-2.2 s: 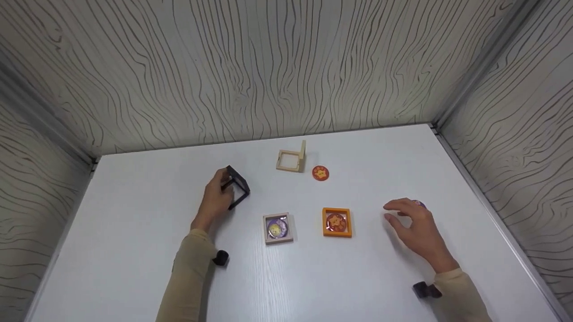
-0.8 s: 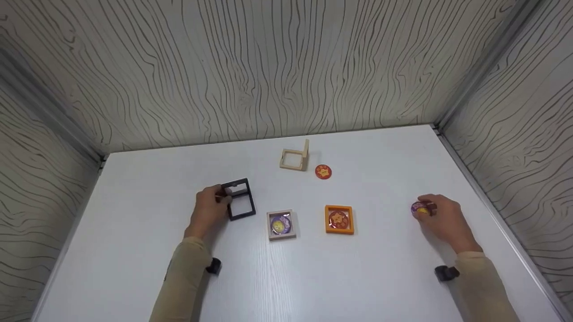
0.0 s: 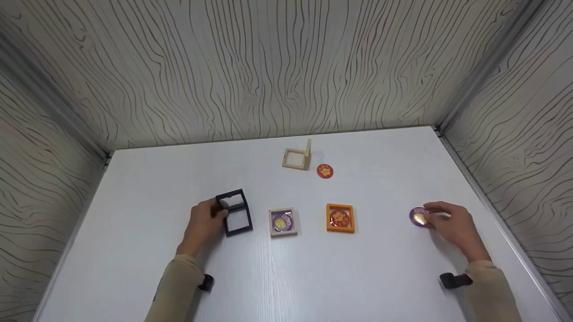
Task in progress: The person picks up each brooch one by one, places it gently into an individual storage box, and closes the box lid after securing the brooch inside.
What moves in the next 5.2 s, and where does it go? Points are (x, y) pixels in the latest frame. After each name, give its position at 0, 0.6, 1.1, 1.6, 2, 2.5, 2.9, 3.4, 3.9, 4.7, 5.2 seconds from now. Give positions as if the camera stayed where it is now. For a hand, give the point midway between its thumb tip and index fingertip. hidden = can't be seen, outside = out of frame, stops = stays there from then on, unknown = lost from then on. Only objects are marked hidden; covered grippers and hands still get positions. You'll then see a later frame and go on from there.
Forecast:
black hinged display box: (235, 214) (240, 228) (250, 235) (268, 242) (279, 247) (292, 255) (298, 256) (304, 256) (307, 254) stops
purple and yellow round brooch: (419, 216) (413, 222) (409, 219) (402, 220) (396, 222) (382, 226) (369, 232) (358, 238) (344, 243) (318, 253) (312, 256)
left hand: (235, 217) (239, 231) (250, 236) (267, 243) (277, 245) (288, 254) (294, 255) (299, 253) (302, 252) stops
right hand: (430, 218) (426, 223) (421, 220) (414, 222) (408, 224) (394, 229) (380, 234) (368, 240) (355, 246) (332, 254) (329, 257)

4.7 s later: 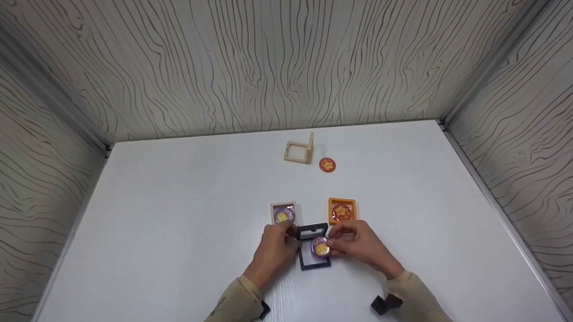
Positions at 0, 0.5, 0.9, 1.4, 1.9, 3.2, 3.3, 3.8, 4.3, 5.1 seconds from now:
left hand: (306, 245) (306, 247) (308, 248) (308, 249) (309, 250) (314, 258) stops
right hand: (335, 248) (331, 251) (330, 251) (332, 253) (331, 252) (328, 234) (329, 233) (330, 237) (331, 243) (330, 258)

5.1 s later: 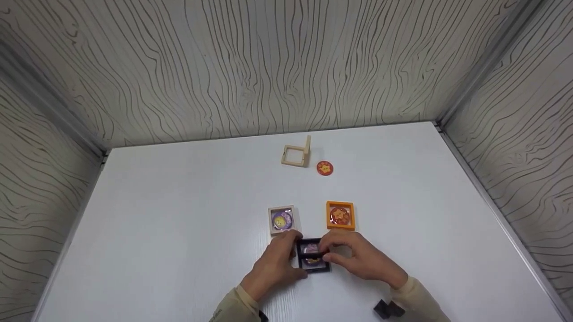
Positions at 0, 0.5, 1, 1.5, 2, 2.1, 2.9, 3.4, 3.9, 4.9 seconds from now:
left hand: (311, 264) (311, 263) (312, 265) (314, 264) (315, 266) (315, 265) (315, 261) (300, 197) (293, 162) unknown
right hand: (328, 262) (328, 272) (328, 276) stops

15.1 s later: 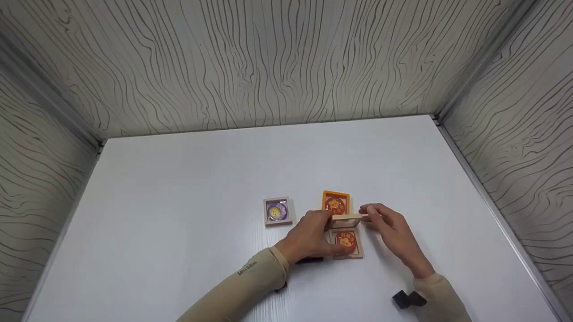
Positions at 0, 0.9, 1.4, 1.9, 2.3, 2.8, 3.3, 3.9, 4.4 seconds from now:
right hand: (371, 217) (362, 226) (363, 233) (365, 241) (366, 245) (365, 254) (363, 262) (363, 266) unknown

